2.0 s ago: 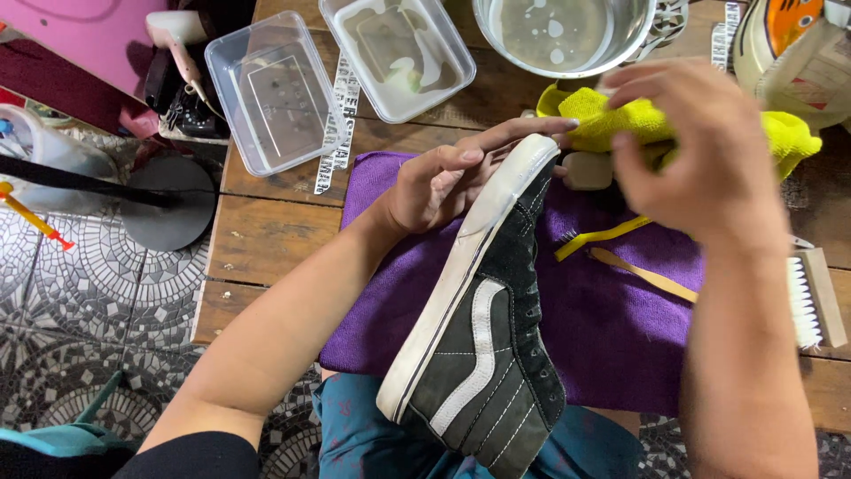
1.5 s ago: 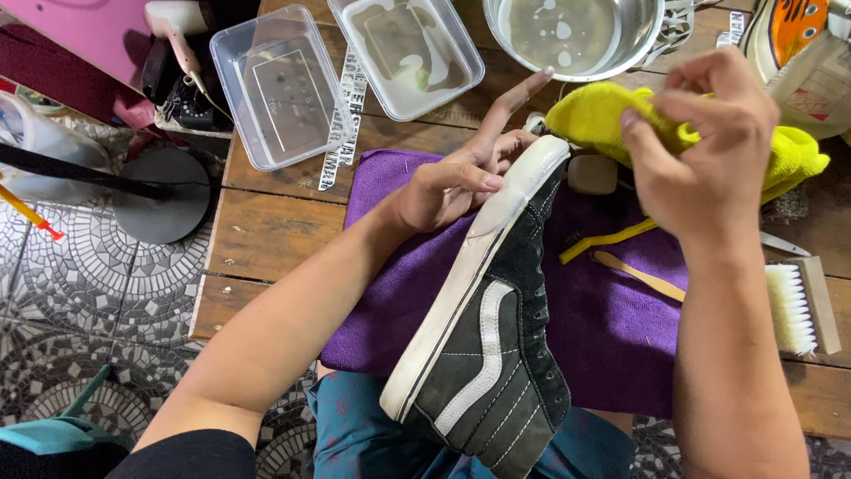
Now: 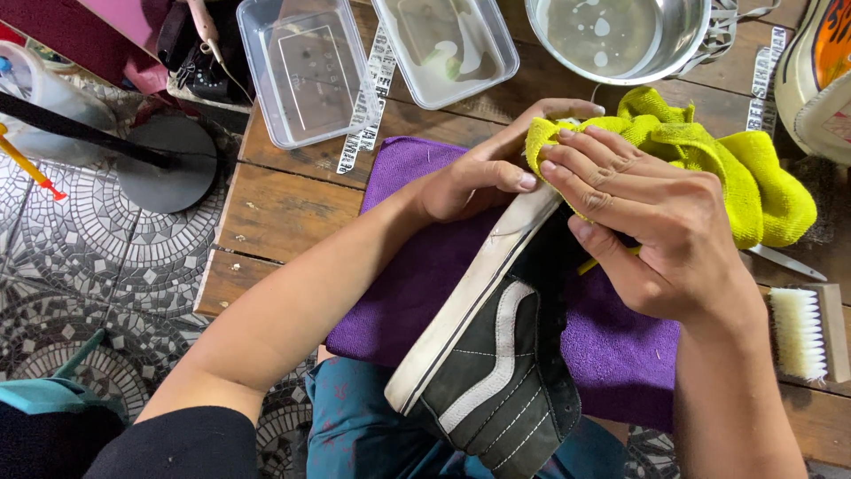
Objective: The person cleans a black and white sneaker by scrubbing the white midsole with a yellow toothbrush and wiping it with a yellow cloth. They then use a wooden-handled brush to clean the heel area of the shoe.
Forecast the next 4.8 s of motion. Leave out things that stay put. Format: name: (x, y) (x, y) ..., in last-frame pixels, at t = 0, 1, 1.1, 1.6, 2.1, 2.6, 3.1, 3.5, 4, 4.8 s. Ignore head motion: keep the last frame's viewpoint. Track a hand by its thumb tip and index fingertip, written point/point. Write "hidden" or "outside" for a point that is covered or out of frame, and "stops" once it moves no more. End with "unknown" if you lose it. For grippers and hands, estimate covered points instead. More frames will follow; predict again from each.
yellow microfiber cloth: (685, 162) (686, 139) (690, 137) (642, 159) (657, 172) (654, 165) (654, 161) (658, 167) (632, 143) (610, 141)
left hand: (531, 188)/(596, 110) (511, 192)/(578, 99) (514, 191)/(578, 98) (523, 197)/(592, 109) (506, 194)/(585, 125) (484, 177)/(544, 159) (529, 190)/(524, 169) (524, 220)/(541, 164) (482, 242)/(569, 140) (502, 294)/(601, 157)
right hand: (572, 211)/(542, 174) (799, 114)/(756, 113) (808, 118)/(781, 100) (641, 149)/(619, 140) (569, 214)/(557, 184) (572, 217)/(534, 194) (568, 200)/(542, 194) (543, 204)/(538, 205) (540, 211)/(517, 199) (522, 220)/(503, 211)

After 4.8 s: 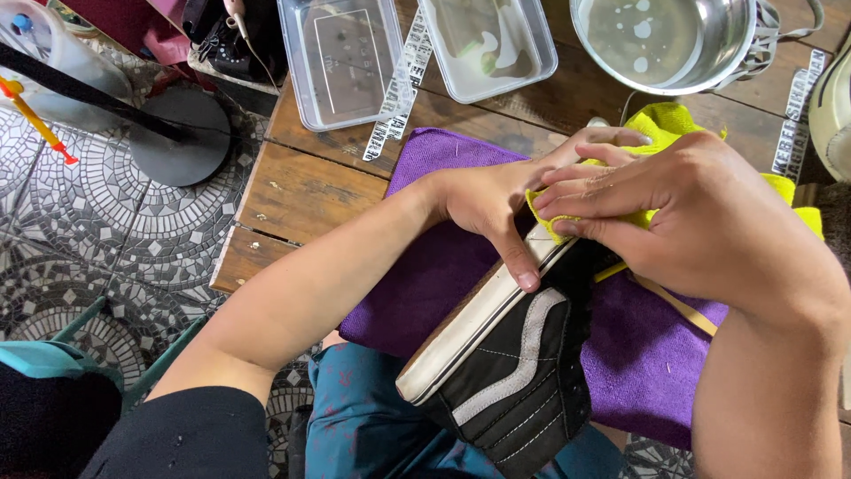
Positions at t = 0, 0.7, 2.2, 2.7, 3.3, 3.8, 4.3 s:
black and white high-top sneaker: (516, 339) (526, 339) (524, 314) (483, 292) (466, 264) (475, 282) (513, 262)
yellow microfiber cloth: (658, 149) (698, 175) (697, 222) (740, 215) (808, 206) stops
left hand: (529, 294)/(642, 165) (544, 290)/(615, 114) (518, 270)/(640, 118) (554, 153)/(620, 129) (532, 161)/(622, 94) (493, 164)/(548, 108) (387, 201)/(337, 179)
right hand: (560, 222)/(541, 211) (564, 194)/(545, 217) (667, 145)/(681, 136) unknown

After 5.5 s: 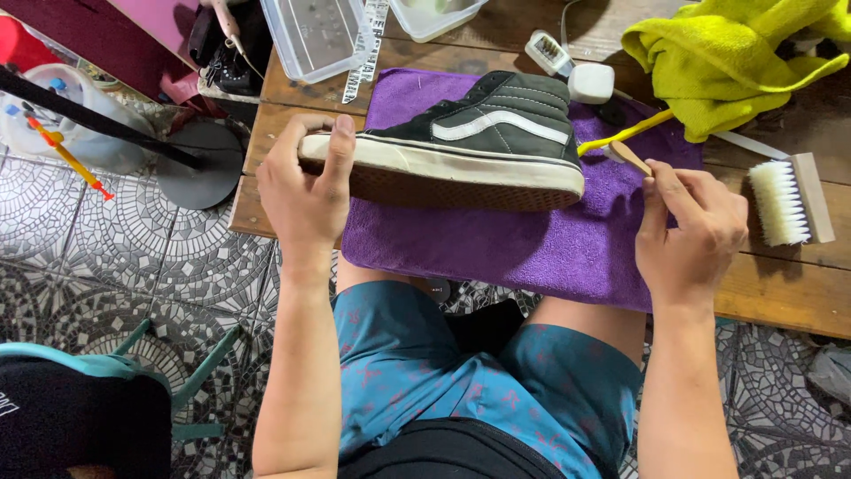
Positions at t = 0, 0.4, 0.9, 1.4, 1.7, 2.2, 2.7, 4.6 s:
black and white high-top sneaker: (459, 146) (473, 166) (491, 238) (454, 237) (456, 239) (475, 301) (452, 282) (443, 272)
wooden-handled toothbrush: (646, 170) (647, 168) (645, 168) (621, 176) (607, 171) (604, 174) (600, 98) hidden
left hand: (345, 120)/(343, 136) (374, 183)/(362, 178) (506, 375)/(415, 245) (432, 203)/(370, 165) (422, 153)/(385, 119) (469, 310)/(462, 264) (435, 262)/(408, 185) (448, 255)/(445, 206)
right hand: (653, 176)/(649, 163) (651, 174)/(651, 164) (647, 176)/(646, 169) (623, 182)/(621, 178) (611, 174)/(610, 175) (610, 176)/(610, 177) (610, 113)/(603, 103) (679, 20)/(697, 65)

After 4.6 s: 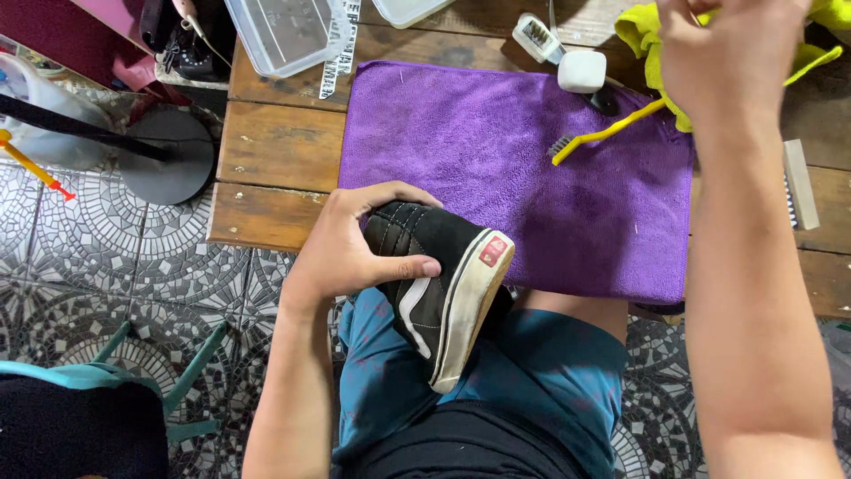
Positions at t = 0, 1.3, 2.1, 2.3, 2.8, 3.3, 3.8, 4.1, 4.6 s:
black and white high-top sneaker: (439, 286) (453, 288) (454, 282) stops
wooden-handled toothbrush: hidden (550, 274) (540, 272) (539, 283) (549, 276) (544, 284) (562, 263) (558, 254) (557, 256)
left hand: (443, 269)/(437, 215) (456, 274)/(470, 213) (454, 274)/(467, 216) (453, 275)/(468, 217) (453, 276)/(468, 220) (452, 273)/(468, 217) (454, 274)/(469, 216) (453, 276)/(467, 218) (448, 281)/(466, 223)
right hand: (671, 3)/(690, 53) (552, 249)/(570, 261) (551, 246)/(576, 256) (532, 272)/(573, 264) (543, 262)/(594, 259) (532, 274)/(588, 276) (538, 264)/(600, 264) (525, 269)/(586, 266) (545, 271)/(608, 278)

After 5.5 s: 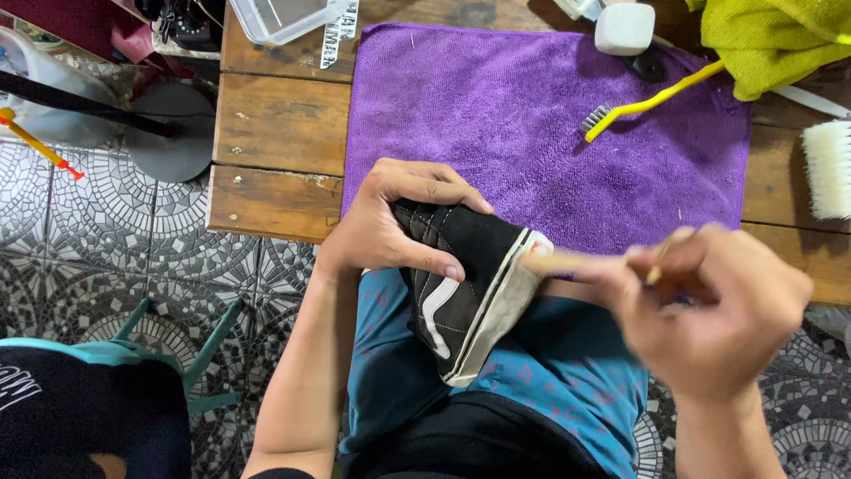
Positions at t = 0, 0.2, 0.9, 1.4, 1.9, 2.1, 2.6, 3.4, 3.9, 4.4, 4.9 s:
wooden-handled toothbrush: (585, 267) (584, 269) (597, 277) (597, 268) (612, 271) (604, 279) (610, 314) (608, 309) (601, 308) (605, 301) (600, 300)
right hand: (580, 278)/(648, 279) (575, 275)/(640, 277) (563, 279)/(636, 278) (552, 279)/(633, 274) (548, 288)/(627, 289) (545, 292)/(633, 288) (541, 337)/(612, 317) (533, 317)/(618, 302) (528, 317)/(612, 303) (527, 314)/(611, 301) (526, 297)/(605, 295)

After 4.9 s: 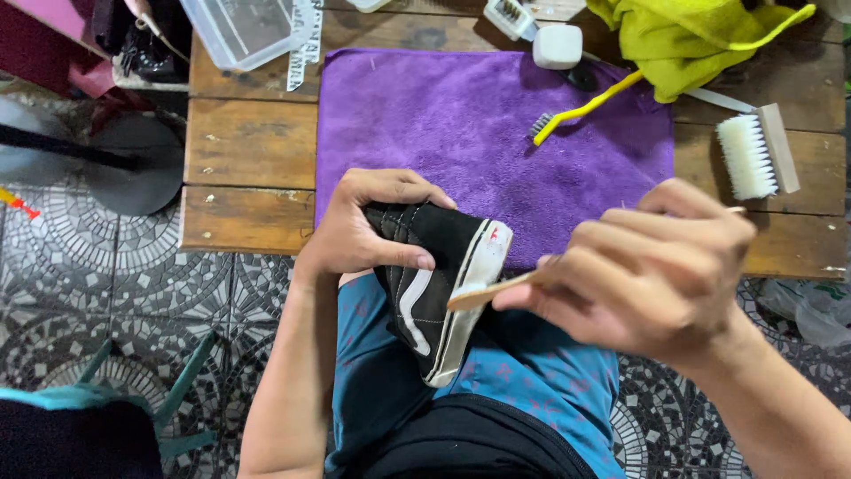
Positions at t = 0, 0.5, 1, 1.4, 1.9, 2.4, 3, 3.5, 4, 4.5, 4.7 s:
wooden-handled toothbrush: (552, 271) (551, 263) (560, 251) (562, 287) (565, 305) (560, 295) (569, 269) (559, 241) (553, 215) (553, 227) (555, 221)
right hand: (488, 275)/(557, 268) (500, 274)/(573, 255) (500, 276)/(583, 251) (496, 292)/(574, 293) (509, 316)/(570, 307) (493, 308)/(567, 307) (511, 287)/(579, 278) (525, 253)/(582, 250) (535, 224)/(584, 211) (539, 227)/(586, 231) (545, 220)/(588, 231)

